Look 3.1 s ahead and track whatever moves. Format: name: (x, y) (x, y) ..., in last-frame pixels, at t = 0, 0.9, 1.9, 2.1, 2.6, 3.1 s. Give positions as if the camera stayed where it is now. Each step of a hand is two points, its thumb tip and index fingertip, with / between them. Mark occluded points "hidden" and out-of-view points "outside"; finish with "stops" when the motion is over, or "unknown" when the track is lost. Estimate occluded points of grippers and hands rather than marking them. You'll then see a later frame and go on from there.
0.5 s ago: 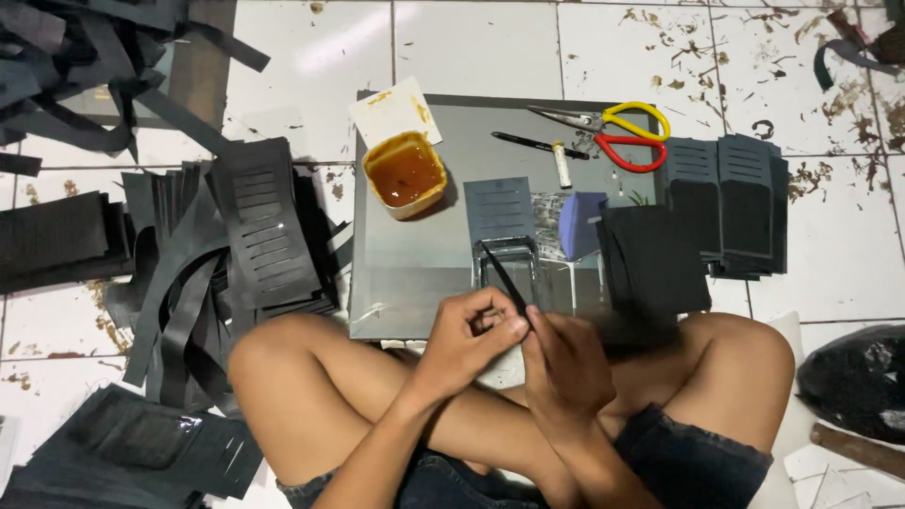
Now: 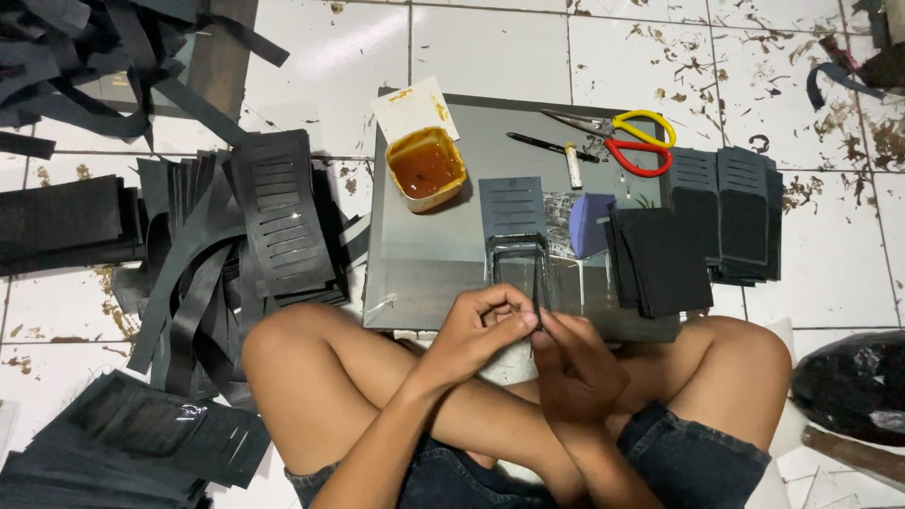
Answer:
black fabric piece: (537, 293) (539, 290) (533, 276) (534, 276) (535, 280) (573, 310)
left hand: (533, 324)/(535, 324) (534, 329)/(534, 328) (535, 320)/(536, 319) (534, 319)/(535, 317) (536, 325)/(533, 322) (507, 306)/(503, 315)
right hand: (535, 336)/(542, 315) (538, 334)/(543, 312) (555, 332)/(542, 314) (556, 331)/(541, 314) (550, 334)/(543, 321) (650, 312)/(641, 305)

